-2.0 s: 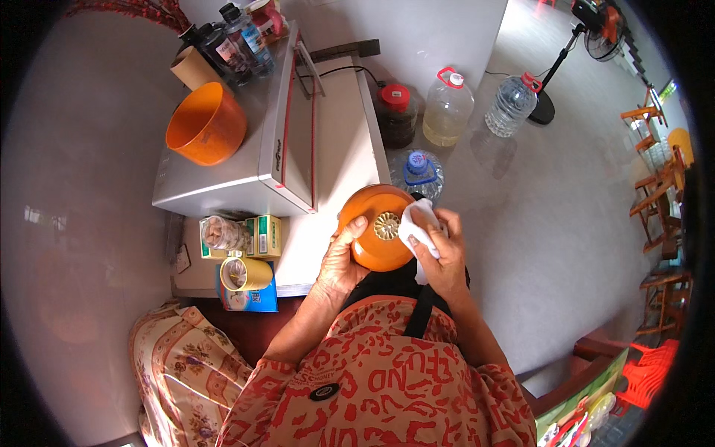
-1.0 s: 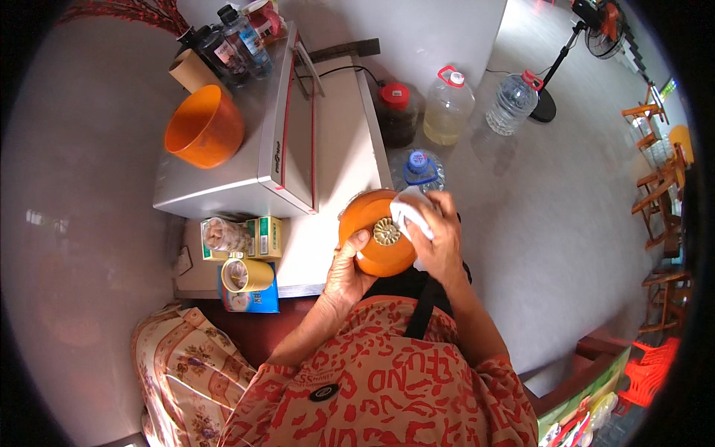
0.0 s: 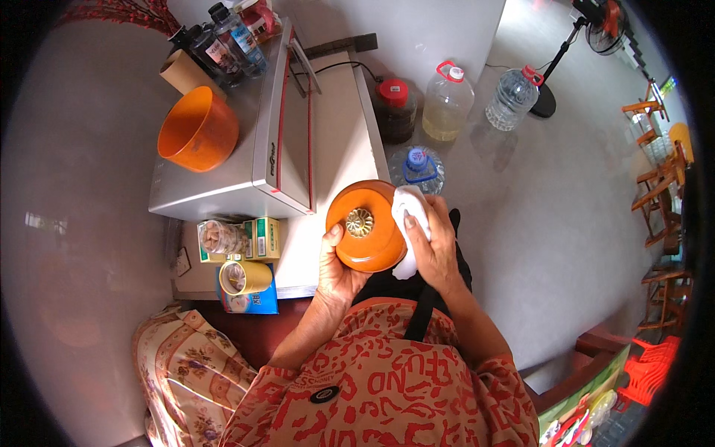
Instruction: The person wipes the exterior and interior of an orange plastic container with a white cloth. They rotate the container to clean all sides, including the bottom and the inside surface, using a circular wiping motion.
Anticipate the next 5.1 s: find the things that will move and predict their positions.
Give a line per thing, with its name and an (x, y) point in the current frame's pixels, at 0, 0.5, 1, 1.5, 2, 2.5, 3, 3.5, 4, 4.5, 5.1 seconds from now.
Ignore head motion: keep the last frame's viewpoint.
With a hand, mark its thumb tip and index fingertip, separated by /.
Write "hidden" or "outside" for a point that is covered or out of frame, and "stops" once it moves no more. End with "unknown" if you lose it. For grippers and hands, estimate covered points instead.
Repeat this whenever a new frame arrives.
orange lid with gold knob: (368, 226) (371, 227) (381, 227) (393, 250) (397, 260) (391, 257) (388, 254) (392, 251) (383, 241) (376, 242) (374, 237)
white wiping cloth: (409, 223) (398, 227) (398, 249) (403, 219) (414, 229) (408, 231) (408, 229) (411, 237) (418, 223) (396, 224) (406, 217)
left hand: (337, 226)/(355, 210) (344, 224)/(361, 210) (357, 224)/(370, 212) (381, 250)/(384, 226) (390, 266)/(396, 240) (392, 272)/(393, 247) (396, 273)/(397, 251) (396, 279)/(397, 253) (394, 273)/(392, 248) (390, 271)/(388, 243) (387, 270)/(382, 237)
right hand: (408, 219)/(408, 194) (394, 245)/(397, 215) (390, 262)/(394, 239) (399, 238)/(390, 219) (410, 235)/(400, 213) (406, 248)/(396, 219) (406, 245)/(398, 218) (407, 255)/(395, 228) (409, 236)/(409, 206) (390, 240)/(387, 210) (399, 228)/(394, 200)

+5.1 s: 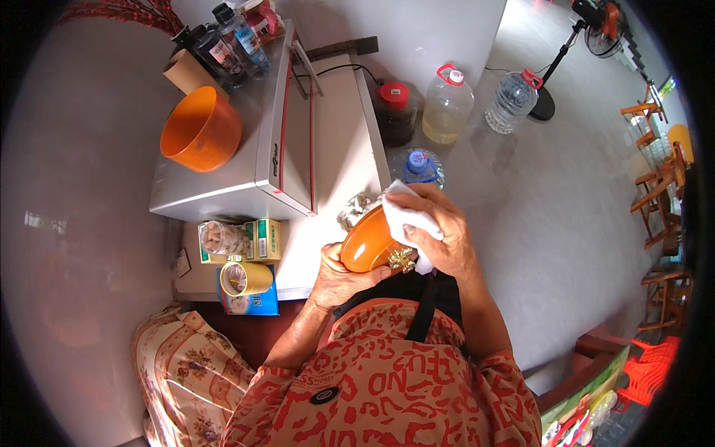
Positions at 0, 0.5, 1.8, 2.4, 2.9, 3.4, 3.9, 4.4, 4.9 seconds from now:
orange lid with gold knob: (377, 238) (369, 230) (382, 220) (378, 222) (380, 223) (386, 233) (375, 212) (380, 226) (386, 236)
white wiping cloth: (409, 218) (422, 239) (394, 254) (423, 213) (430, 231) (427, 213) (392, 239) (408, 215) (426, 216)
left hand: (389, 270)/(384, 238) (358, 256)/(355, 217) (356, 231)/(368, 208) (349, 230)/(363, 207) (349, 235)/(364, 207) (362, 232)/(374, 207) (347, 215)/(360, 198) (359, 231)/(367, 210) (365, 236)/(372, 216)
right hand: (402, 228)/(397, 201) (419, 238)/(420, 205) (382, 261)/(391, 236) (418, 197)/(413, 179) (421, 217)/(421, 190) (414, 197)/(403, 189) (378, 250)/(381, 227) (401, 224)/(396, 205) (420, 200)/(414, 195)

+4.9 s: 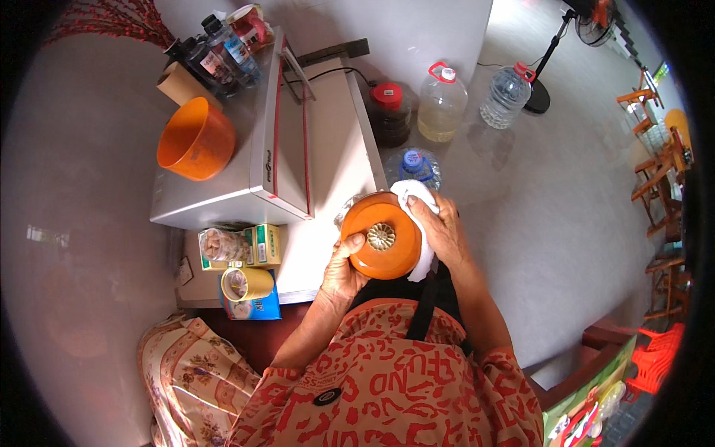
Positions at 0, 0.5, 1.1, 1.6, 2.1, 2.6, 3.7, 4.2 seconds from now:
orange lid with gold knob: (381, 236) (372, 225) (375, 227) (370, 217) (373, 224) (376, 225) (381, 234) (389, 242)
white wiping cloth: (419, 215) (383, 245) (394, 235) (376, 236) (417, 235) (409, 238) (404, 235) (420, 239)
left hand: (360, 236)/(366, 217) (350, 223)/(358, 209) (363, 225)/(359, 209) (359, 220)/(354, 204) (367, 230)/(360, 212) (379, 241)/(367, 218) (375, 240)/(373, 218) (380, 240)/(381, 222)
right hand: (412, 198)/(406, 194) (382, 252)/(382, 228) (391, 240)/(394, 219) (376, 241)/(374, 221) (419, 234)/(419, 220) (399, 227)/(405, 221) (399, 240)/(391, 231) (413, 246)/(416, 233)

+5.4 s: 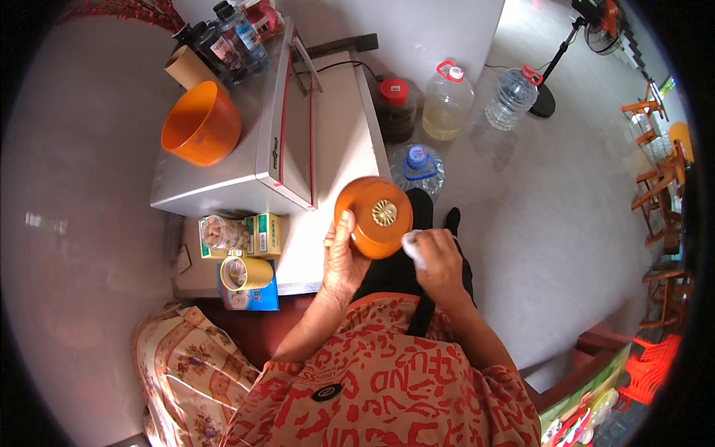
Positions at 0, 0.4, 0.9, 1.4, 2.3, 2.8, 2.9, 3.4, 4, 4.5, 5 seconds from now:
orange lid with gold knob: (374, 217) (374, 211) (368, 207) (380, 205) (387, 219) (373, 225) (375, 226) (370, 227) (372, 231) (382, 233) (380, 233)
white wiping cloth: (413, 248) (396, 236) (409, 237) (386, 244) (412, 232) (401, 214) (383, 216) (381, 271) (375, 225) (365, 222) (360, 231)
left hand: (348, 212)/(357, 199) (349, 211)/(357, 197) (341, 202)/(346, 191) (339, 202)/(355, 193) (362, 208)/(377, 195) (346, 206)/(385, 194) (346, 207)/(384, 195) (337, 210)/(382, 197) (346, 214)/(387, 200) (351, 213)/(387, 197) (353, 213)/(388, 198)
right hand: (415, 249)/(415, 237) (401, 236)/(399, 219) (409, 227)/(409, 209) (382, 243)/(386, 229) (410, 216)/(410, 205) (406, 209)/(405, 190) (393, 219)/(391, 202) (391, 275)/(380, 257) (379, 246)/(373, 209) (368, 225)/(363, 200) (360, 236)/(356, 211)

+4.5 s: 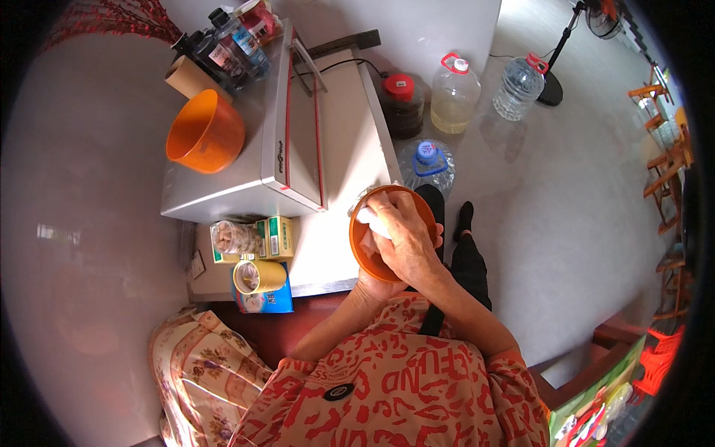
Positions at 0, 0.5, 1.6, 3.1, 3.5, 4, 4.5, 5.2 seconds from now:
orange lid with gold knob: (392, 232) (390, 233) (383, 233) (384, 228) stops
white wiping cloth: (374, 222) (369, 232) (377, 215) (383, 237) (374, 268) (415, 227) (426, 254) (433, 247)
left hand: (360, 213)/(396, 196) (362, 214)/(397, 197) (360, 210)/(391, 191) (357, 214)/(394, 201) (349, 214)/(400, 201) (355, 206)/(389, 194) (353, 211)/(382, 202) (343, 229)/(360, 219)
right hand: (377, 226)/(371, 201) (369, 237)/(365, 212) (380, 219)/(376, 204) (391, 249)/(374, 219) (384, 269)/(361, 260) (424, 243)/(407, 225) (415, 262)/(417, 247) (428, 234)/(419, 224)

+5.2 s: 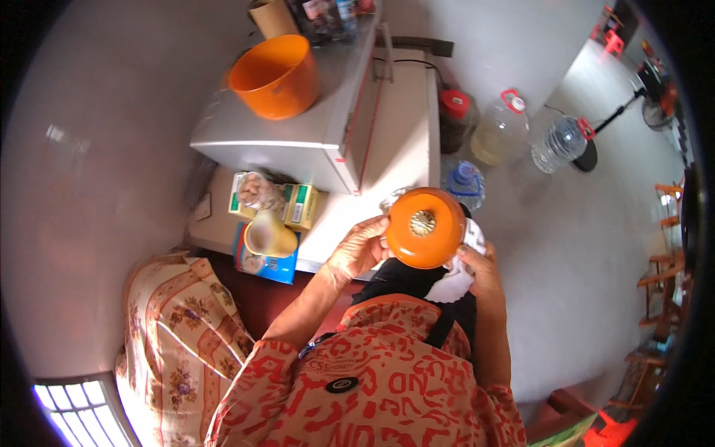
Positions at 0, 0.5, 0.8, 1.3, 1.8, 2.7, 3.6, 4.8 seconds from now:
orange lid with gold knob: (426, 228) (390, 233) (309, 239) (269, 241) (279, 239) (267, 236) stops
white wiping cloth: (461, 263) (434, 260) (361, 262) (311, 260) (320, 257) (343, 109) (465, 204) (432, 263)
orange plastic container: (275, 77) (275, 77) (275, 77) (275, 77) (275, 77) (281, 73) (400, 157) (453, 209)
left hand: (387, 218)/(402, 213) (356, 234)/(365, 228) (277, 246)/(284, 230) (242, 247)/(250, 235) (252, 244)/(259, 234) (241, 84)/(255, 89) (368, 188)/(354, 141) (414, 209)/(415, 168)
right hand: (462, 250)/(455, 237) (427, 251)/(423, 240) (346, 249)/(344, 242) (296, 248)/(296, 246) (307, 247)/(307, 245) (336, 92)/(340, 84) (470, 185)/(481, 164) (431, 257)/(427, 230)

